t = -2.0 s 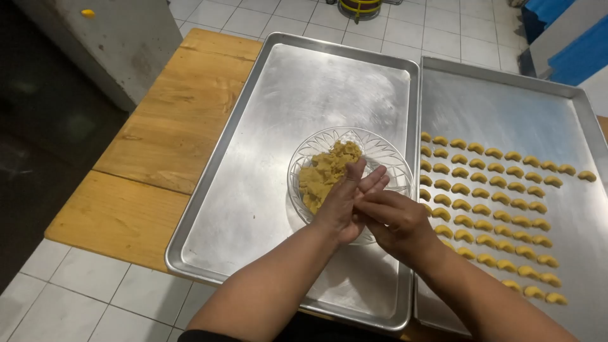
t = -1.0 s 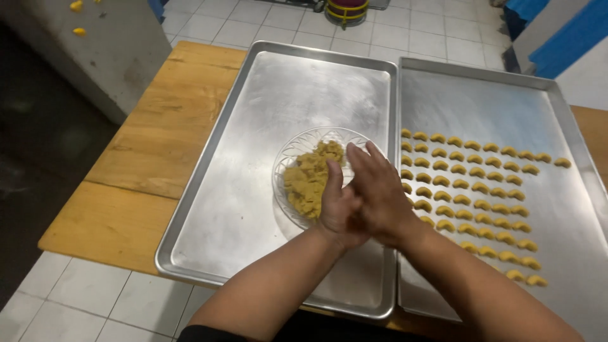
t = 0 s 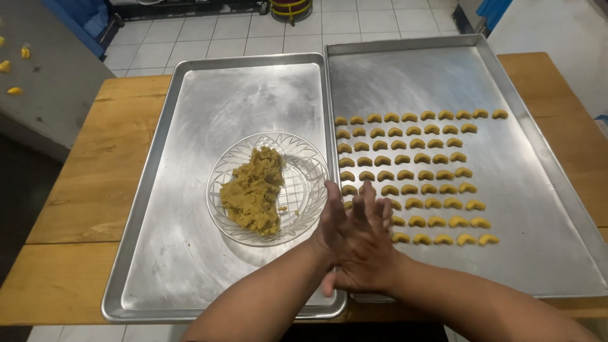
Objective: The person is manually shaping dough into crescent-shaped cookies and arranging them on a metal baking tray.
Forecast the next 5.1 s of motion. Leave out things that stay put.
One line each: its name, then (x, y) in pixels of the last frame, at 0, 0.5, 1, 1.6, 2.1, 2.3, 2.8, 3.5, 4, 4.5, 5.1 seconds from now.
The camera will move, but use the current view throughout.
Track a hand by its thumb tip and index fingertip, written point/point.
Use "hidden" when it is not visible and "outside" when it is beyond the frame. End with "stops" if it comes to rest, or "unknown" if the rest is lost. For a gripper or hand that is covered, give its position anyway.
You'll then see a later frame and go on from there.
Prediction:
small yellow dough piece: hidden hidden hidden hidden hidden hidden hidden hidden (344, 211) (353, 218) (451, 203)
left hand: (318, 178)/(373, 177) (311, 174)/(371, 173) (322, 172)/(387, 189) (319, 169)/(384, 175) (314, 177)/(384, 183) (309, 176)/(349, 182) (304, 179)/(355, 175) (312, 193)/(355, 158) (308, 187)/(362, 170) (305, 184)/(344, 172) (426, 181)/(421, 171)
right hand: (319, 301)/(317, 211) (335, 291)/(330, 208) (335, 270)/(349, 201) (353, 217)/(374, 151) (350, 211)/(371, 144) (323, 284)/(328, 191) (320, 286)/(334, 191) (361, 201)/(374, 145) (338, 204)/(377, 142) (352, 223)/(354, 211) (431, 211)/(429, 205)

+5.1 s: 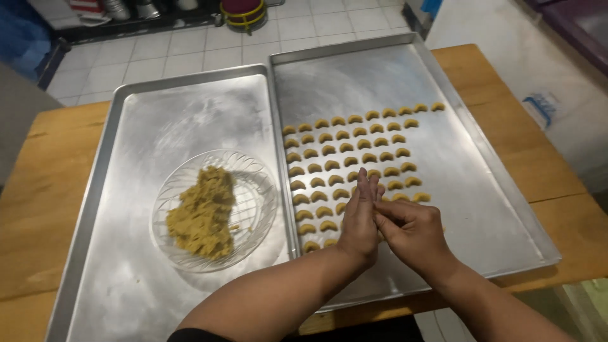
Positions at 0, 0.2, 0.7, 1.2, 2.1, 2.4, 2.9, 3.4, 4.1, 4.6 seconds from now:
small yellow dough piece: (383, 202) (411, 193) (443, 115) (425, 120) (411, 123) (416, 121) stops
small yellow dough piece: hidden hidden hidden hidden hidden hidden hidden hidden (227, 211) (206, 222)
left hand: (360, 183)/(361, 172) (399, 160)/(399, 159) (409, 144)/(404, 142) (415, 144)/(411, 138) (409, 142)/(407, 137) (394, 136)/(390, 132) (202, 173)/(201, 162) (172, 183)/(175, 173) (177, 187)/(199, 172) (171, 188)/(224, 173)
right hand: (371, 211)/(368, 206) (404, 197)/(406, 187) (438, 121)/(442, 111) (430, 124)/(427, 112) (415, 128)/(412, 120) (413, 125)/(414, 114) (275, 195)/(268, 187) (221, 213)/(221, 208) (233, 220)/(231, 214) (244, 229)/(210, 238)

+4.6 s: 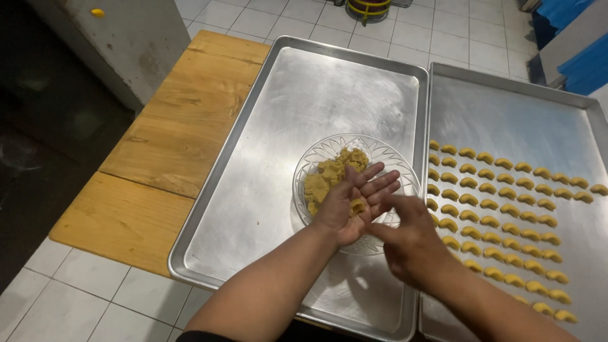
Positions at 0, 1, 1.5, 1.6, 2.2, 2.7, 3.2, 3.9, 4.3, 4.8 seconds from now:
left hand: (348, 163)/(383, 167) (320, 155)/(394, 165) (333, 173)/(409, 175) (344, 172)/(414, 187) (329, 172)/(369, 173) (332, 177)/(407, 169) (329, 171)/(411, 163) (342, 179)/(411, 174) (342, 174)/(410, 168) (332, 179)/(387, 173)
right hand: (392, 230)/(361, 225) (358, 216)/(389, 162) (369, 207)/(401, 156) (365, 210)/(388, 153) (338, 267)/(356, 186) (353, 243)/(376, 175) (370, 232)/(396, 167) (361, 207)/(395, 160) (376, 220)/(410, 158) (377, 218)/(395, 160)

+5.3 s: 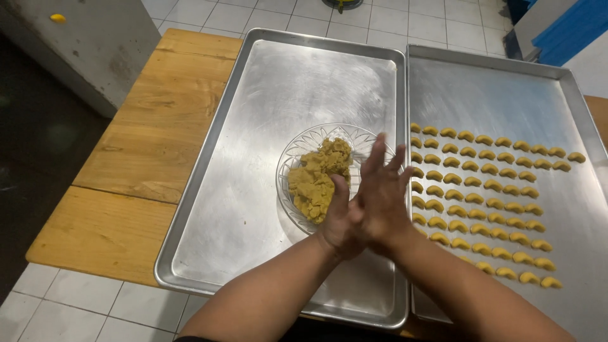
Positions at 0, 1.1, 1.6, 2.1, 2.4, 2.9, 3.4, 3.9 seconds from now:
small yellow dough piece: hidden hidden hidden hidden hidden (362, 212) (360, 209) (381, 222)
left hand: (326, 157)/(393, 147) (327, 181)/(365, 164) (325, 196)/(374, 161) (325, 191)/(373, 160) (325, 185)/(369, 161) (316, 169)/(376, 154) (308, 172)/(348, 154) (370, 188)/(377, 169)
right hand: (353, 219)/(377, 144) (332, 279)/(355, 186) (340, 261)/(362, 173) (342, 255)/(367, 171) (373, 202)/(406, 140) (357, 194)/(401, 139) (357, 220)/(362, 203) (380, 225)/(377, 219)

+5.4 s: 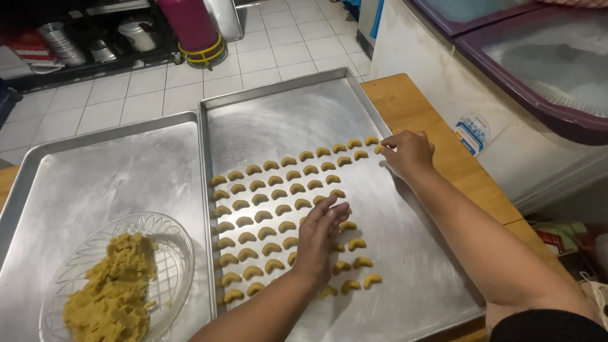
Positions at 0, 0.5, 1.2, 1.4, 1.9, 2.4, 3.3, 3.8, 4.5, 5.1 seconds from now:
small yellow dough piece: hidden hidden hidden hidden hidden hidden hidden (121, 283) (106, 312) hidden
left hand: (333, 210)/(336, 196) (340, 215)/(343, 199) (345, 215)/(346, 201) (344, 213)/(345, 199) (331, 204)/(330, 194) (127, 242)/(125, 225) (79, 266)/(84, 250) (64, 275)/(120, 244) (31, 293)/(108, 260) (45, 290)/(75, 282)
right hand: (382, 146)/(380, 146) (379, 149)/(381, 148) (384, 152)/(388, 146) (395, 152)/(383, 138) (381, 152)/(370, 135) (218, 243)/(208, 242) (164, 263)/(170, 266) (152, 305)/(121, 280) (109, 280)/(87, 242) outside/(66, 291)

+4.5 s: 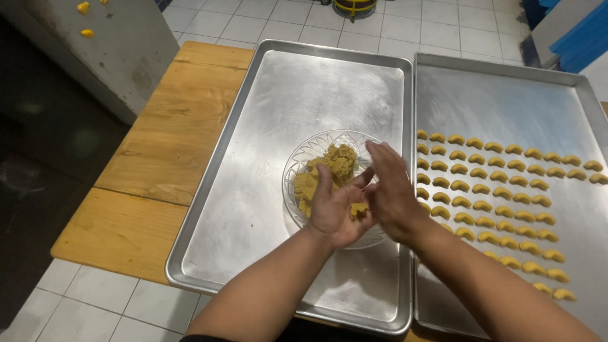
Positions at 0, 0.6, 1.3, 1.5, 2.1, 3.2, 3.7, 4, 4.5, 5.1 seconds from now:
left hand: (308, 166)/(372, 169) (317, 168)/(355, 175) (313, 171)/(385, 167) (320, 170)/(379, 170) (315, 167)/(365, 166) (312, 167)/(359, 172) (319, 171)/(368, 171) (321, 167)/(389, 158) (322, 174)/(387, 165) (318, 182)/(373, 152)
right hand: (370, 185)/(368, 147) (323, 253)/(347, 178) (359, 202)/(388, 143) (320, 262)/(347, 176) (331, 258)/(356, 179) (326, 265)/(347, 182) (324, 268)/(351, 183) (351, 221)/(385, 148) (350, 227)/(385, 149) (339, 239)/(370, 163)

